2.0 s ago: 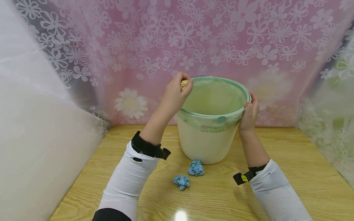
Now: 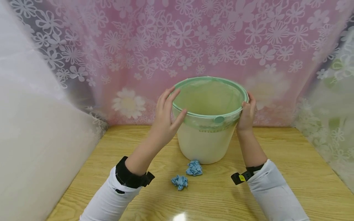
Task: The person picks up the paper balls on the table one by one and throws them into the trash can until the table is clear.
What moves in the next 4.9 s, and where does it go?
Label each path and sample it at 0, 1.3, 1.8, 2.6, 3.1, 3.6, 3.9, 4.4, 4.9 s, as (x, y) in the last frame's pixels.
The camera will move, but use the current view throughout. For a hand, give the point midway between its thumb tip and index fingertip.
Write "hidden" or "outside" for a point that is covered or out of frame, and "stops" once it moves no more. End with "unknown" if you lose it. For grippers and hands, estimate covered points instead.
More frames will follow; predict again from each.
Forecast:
blue crumpled paper ball: (180, 182) (183, 184) (184, 184) (184, 185) (182, 183) (181, 171) (182, 162) (182, 122) (187, 89)
left hand: (186, 99) (190, 185) (191, 188) (190, 190) (187, 187) (188, 174) (192, 165) (195, 124) (196, 88)

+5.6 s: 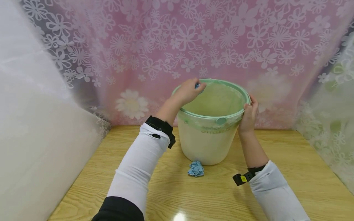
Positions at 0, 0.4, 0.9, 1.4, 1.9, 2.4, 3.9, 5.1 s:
left hand: (206, 87) (209, 91) (210, 83) (199, 83) (180, 105) (190, 147) (202, 174) (196, 169)

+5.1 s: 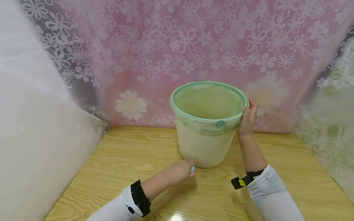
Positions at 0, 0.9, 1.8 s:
blue crumpled paper ball: (192, 169) (181, 117) (198, 75)
left hand: (194, 171) (187, 116) (203, 77)

